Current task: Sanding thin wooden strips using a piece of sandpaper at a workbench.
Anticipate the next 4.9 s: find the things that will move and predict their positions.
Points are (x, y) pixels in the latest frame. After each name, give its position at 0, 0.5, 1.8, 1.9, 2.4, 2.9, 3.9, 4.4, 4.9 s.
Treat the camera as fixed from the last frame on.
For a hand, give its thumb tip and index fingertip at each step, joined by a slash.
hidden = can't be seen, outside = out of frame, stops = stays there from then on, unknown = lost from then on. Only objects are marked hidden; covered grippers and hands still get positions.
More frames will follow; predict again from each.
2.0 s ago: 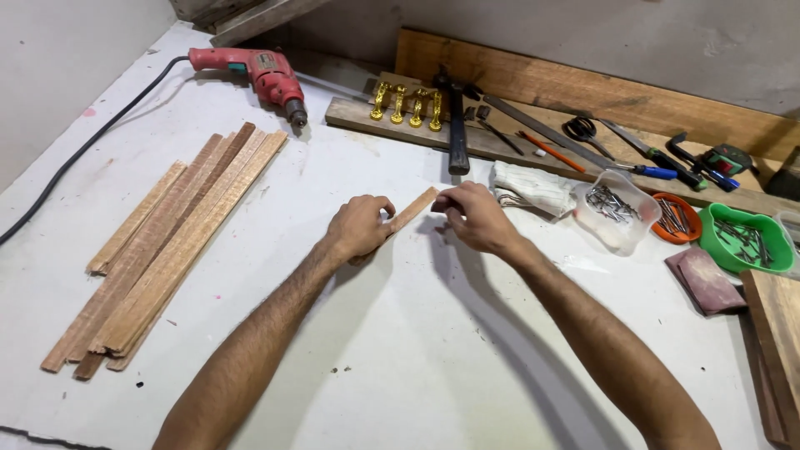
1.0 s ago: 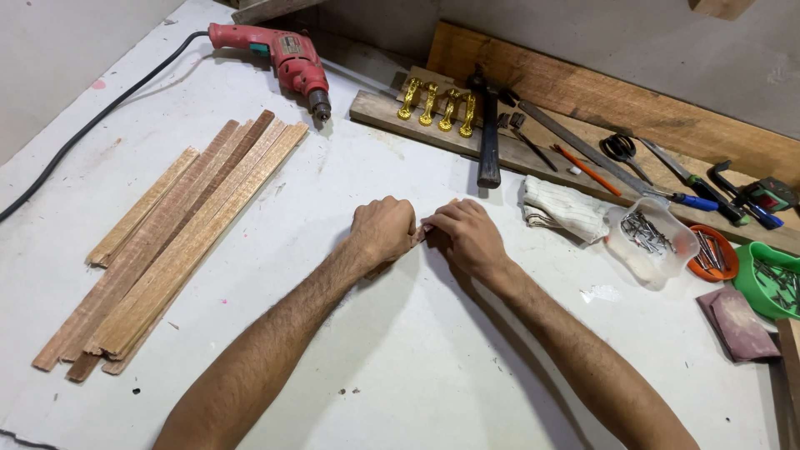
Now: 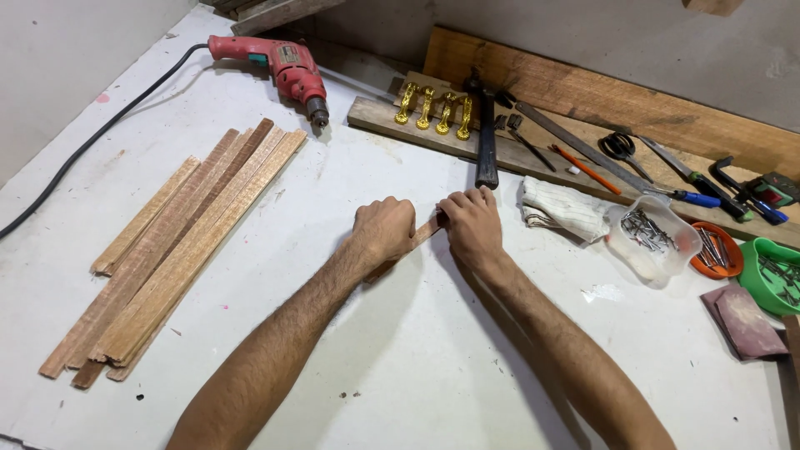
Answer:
short thin wooden strip: (418, 236) (417, 238) (420, 234) (418, 234) (415, 238) (416, 242) (456, 267) (478, 273) (477, 275)
small folded piece of sandpaper: (442, 217) (442, 226) (448, 214) (428, 232) (421, 238) (427, 241) (519, 240) (512, 270) (471, 252)
left hand: (423, 239)/(404, 239) (412, 242)/(404, 239) (411, 240)/(404, 236) (417, 240)/(404, 235) (413, 244)/(402, 236) (412, 246)/(405, 241) (432, 248)/(446, 243) (469, 246)/(476, 218) (476, 293)/(470, 202)
right hand: (444, 216)/(439, 206) (445, 223)/(439, 213) (444, 217)/(446, 209) (428, 232)/(429, 221) (427, 239)/(424, 223) (435, 245)/(433, 227) (520, 237)/(514, 223) (517, 281)/(507, 267) (474, 257)/(471, 239)

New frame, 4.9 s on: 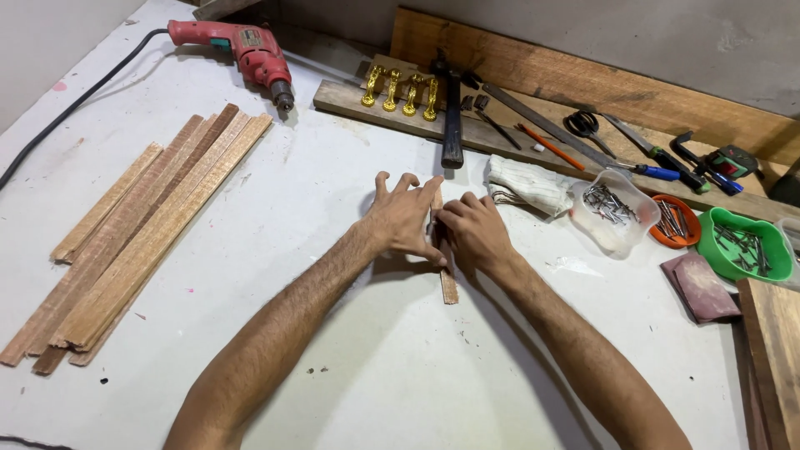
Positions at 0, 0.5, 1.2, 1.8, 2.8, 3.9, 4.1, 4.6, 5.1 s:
short thin wooden strip: (444, 249) (444, 245) (444, 242) (444, 242) (443, 244) (442, 244) (442, 243) (439, 239) (403, 243)
small folded piece of sandpaper: (439, 228) (443, 242) (439, 236) (436, 212) (436, 233) (434, 202) (433, 188) (487, 216) (461, 225)
left hand: (442, 266)/(436, 179) (442, 265)/(439, 168) (441, 264)/(415, 172) (441, 266)/(415, 179) (441, 266)/(419, 189) (440, 267)/(420, 189) (441, 267)/(418, 182) (438, 196)/(428, 188) (389, 183)/(381, 170)
right hand: (441, 233)/(438, 215) (443, 251)/(442, 235) (445, 239)/(438, 221) (439, 213)/(434, 198) (443, 244)/(440, 225) (436, 203)/(434, 195) (433, 190)/(433, 189) (493, 223)/(485, 213) (465, 231)/(456, 220)

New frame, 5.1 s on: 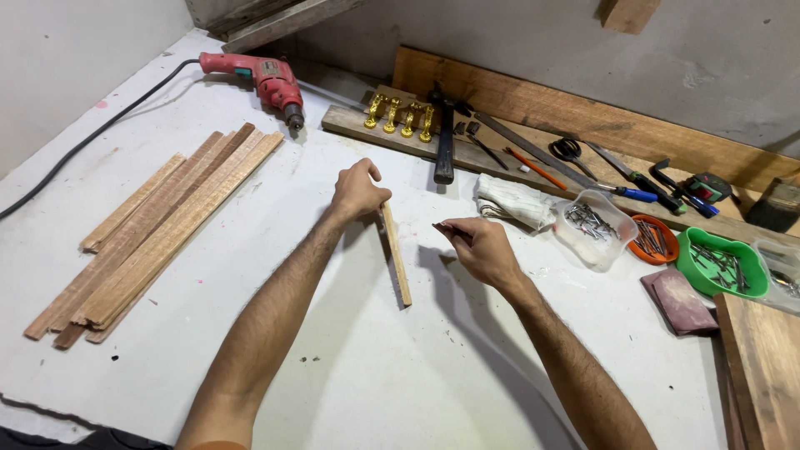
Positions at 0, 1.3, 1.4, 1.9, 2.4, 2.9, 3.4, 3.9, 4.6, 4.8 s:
short thin wooden strip: (394, 249) (373, 206) (373, 209) (375, 206) (371, 208) (374, 211) (379, 212) (399, 218) (406, 227) (407, 226)
small folded piece of sandpaper: (446, 231) (392, 205) (370, 215) (403, 203) (380, 207) (427, 200) (430, 198) (407, 215) (445, 208) (416, 216)
left hand: (383, 194)/(376, 182) (341, 213)/(342, 211) (343, 212)/(345, 211) (341, 216)/(344, 210) (338, 218)/(344, 211) (343, 218)/(344, 215) (349, 212)/(346, 220) (373, 228)/(374, 242) (378, 239)/(387, 251) (381, 234)/(392, 245)
right hand: (450, 237)/(442, 227) (400, 213)/(393, 195) (381, 225)/(369, 202) (417, 206)/(407, 194) (391, 211)/(383, 195) (439, 207)/(431, 197) (426, 205)/(429, 198) (404, 232)/(388, 211) (432, 219)/(429, 196) (416, 234)/(402, 212)

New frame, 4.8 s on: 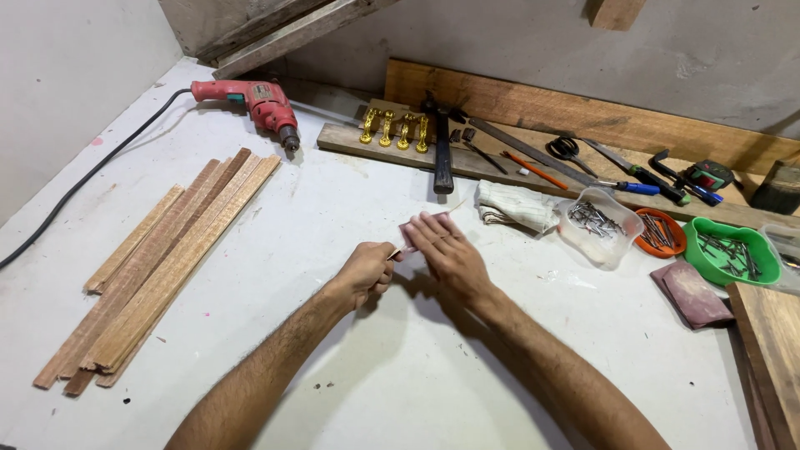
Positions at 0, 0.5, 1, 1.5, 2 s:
short thin wooden strip: (414, 240) (416, 245) (407, 211) (449, 227) (430, 240)
small folded piece of sandpaper: (422, 230) (455, 217) (479, 207) (465, 200) (469, 201)
left hand: (389, 250)/(400, 261) (394, 254)/(404, 265) (400, 232)/(406, 238) (434, 242)/(443, 250) (408, 259)/(415, 262)
right hand: (423, 247)/(408, 226) (448, 229)/(442, 206) (492, 216)/(484, 206) (465, 212)/(460, 195) (475, 208)/(463, 201)

